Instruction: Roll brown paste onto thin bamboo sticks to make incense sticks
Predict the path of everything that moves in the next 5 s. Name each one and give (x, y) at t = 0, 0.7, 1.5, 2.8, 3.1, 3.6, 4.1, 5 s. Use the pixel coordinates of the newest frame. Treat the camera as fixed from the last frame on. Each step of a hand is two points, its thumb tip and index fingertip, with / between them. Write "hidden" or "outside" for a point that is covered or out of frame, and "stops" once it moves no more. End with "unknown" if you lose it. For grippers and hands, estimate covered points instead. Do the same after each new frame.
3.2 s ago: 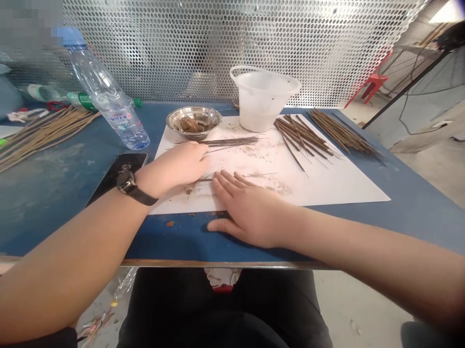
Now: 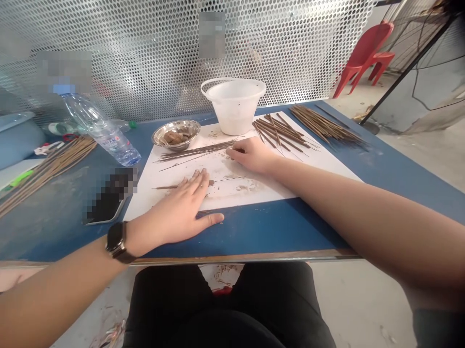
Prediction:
thin bamboo stick coated in brown paste: (195, 185) (196, 190) (195, 189) (192, 195) (196, 186) (193, 195) (202, 189) (200, 196)
left hand: (224, 215)/(208, 175) (219, 227)/(206, 182) (210, 222)/(202, 178) (192, 211)/(187, 173) (199, 190)/(191, 163) (196, 205)/(191, 173) (208, 200)/(202, 166) (206, 213)/(202, 174)

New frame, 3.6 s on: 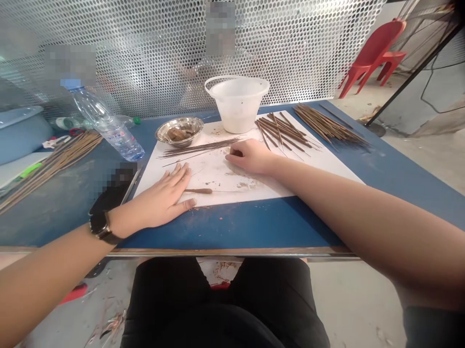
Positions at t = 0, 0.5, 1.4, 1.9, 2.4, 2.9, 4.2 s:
thin bamboo stick coated in brown paste: (194, 190) (203, 185) (200, 191) (204, 177) (200, 192) (201, 190) (204, 181)
left hand: (197, 201)/(193, 169) (208, 196)/(204, 163) (206, 209)/(203, 170) (211, 180)/(206, 155) (214, 187)/(208, 161) (216, 187)/(212, 161) (219, 171)/(214, 146)

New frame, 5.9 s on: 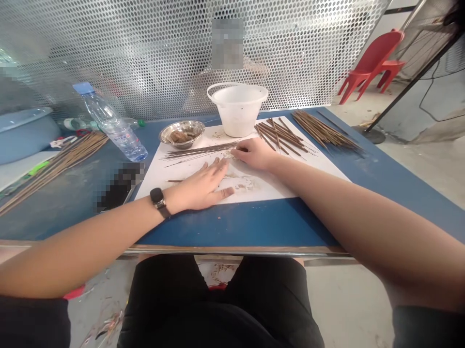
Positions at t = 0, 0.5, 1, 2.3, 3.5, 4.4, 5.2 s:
left hand: (238, 190)/(229, 161) (208, 154)/(209, 142) (173, 179)/(171, 181) (180, 172)/(179, 173) (238, 303)/(252, 303) (253, 294)/(234, 294) (217, 151)/(208, 159)
right hand: (232, 152)/(244, 158) (229, 156)/(242, 163) (233, 176)/(239, 177) (174, 212)/(190, 177) (184, 206)/(196, 177) (187, 202)/(204, 173) (191, 210)/(206, 181)

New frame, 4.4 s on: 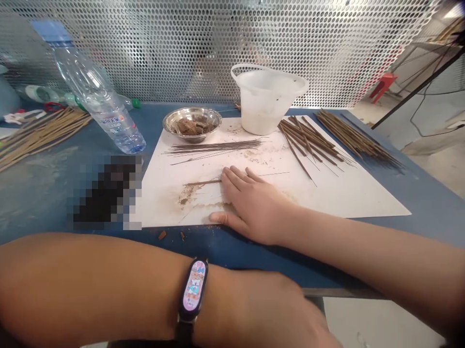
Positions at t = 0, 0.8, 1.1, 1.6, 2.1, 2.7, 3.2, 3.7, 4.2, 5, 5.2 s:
thin bamboo stick coated in brown paste: (234, 179) (236, 181) (238, 178) (239, 179) (240, 182) (241, 182) (241, 179) (240, 180) (241, 176) (246, 175) (246, 181)
left hand: outside (244, 150)/(230, 159) (239, 165)/(227, 166) (222, 171)/(222, 159) (222, 171)/(222, 158) (222, 171)/(219, 160) (221, 171)/(217, 165) (220, 168)/(226, 162) (218, 166)/(225, 162) (220, 170)/(226, 159) (221, 170)/(226, 159)
right hand: (206, 217)/(220, 175) (211, 229)/(222, 186) (208, 223)/(221, 178) (210, 221)/(223, 178) (206, 232)/(223, 182) (203, 225)/(221, 179) (203, 220)/(221, 176) (206, 221)/(222, 174) (206, 213)/(225, 171) (211, 202)/(231, 167) (218, 218)/(231, 176)

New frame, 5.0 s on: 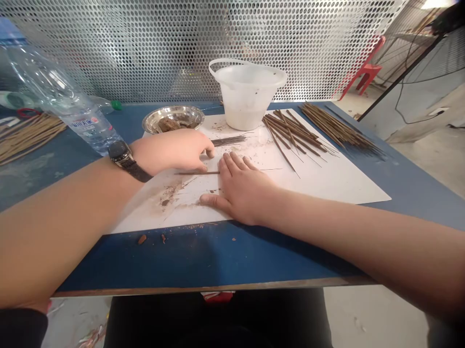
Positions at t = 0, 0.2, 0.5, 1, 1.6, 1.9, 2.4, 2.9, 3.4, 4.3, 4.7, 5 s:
thin bamboo stick coated in brown paste: (230, 172) (228, 178) (226, 183) (227, 181) (231, 182) (231, 178) (237, 177) (236, 177) (236, 179) (241, 179) stops
left hand: (205, 169)/(212, 158) (205, 168)/(212, 157) (207, 169)/(213, 157) (210, 165)/(211, 163) (207, 166)/(208, 167) (207, 166)/(206, 171) (208, 168)/(209, 167) (208, 168)/(208, 166) (208, 168)/(205, 170) (211, 170)/(207, 170) (210, 170)/(208, 168) (209, 169)/(206, 171)
right hand: (193, 201)/(216, 164) (199, 217)/(216, 173) (192, 222)/(210, 175) (196, 216)/(213, 172) (204, 221)/(217, 173) (203, 212)/(219, 169) (207, 209)/(220, 169) (211, 210)/(223, 168) (214, 208)/(226, 168) (220, 206)/(230, 166) (213, 205)/(223, 163) (208, 217)/(220, 172)

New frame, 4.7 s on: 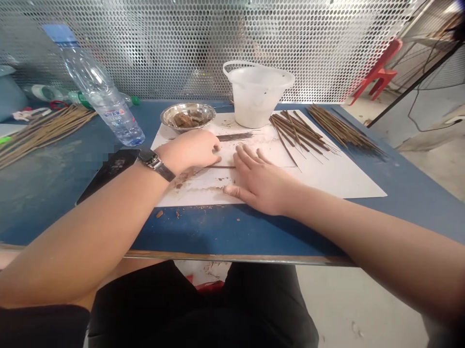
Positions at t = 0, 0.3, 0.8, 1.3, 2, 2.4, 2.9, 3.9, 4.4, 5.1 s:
thin bamboo stick coated in brown paste: (247, 167) (249, 169) (249, 164) (246, 161) (248, 167) (249, 165) (249, 168) (257, 161) (241, 160) (222, 164)
right hand: (222, 189)/(231, 156) (217, 199)/(228, 163) (219, 191)/(231, 158) (223, 186)/(234, 157) (226, 191)/(239, 159) (224, 184)/(240, 156) (225, 189)/(242, 159) (275, 167)/(281, 161) (254, 162)/(254, 166) (260, 146)/(263, 154)

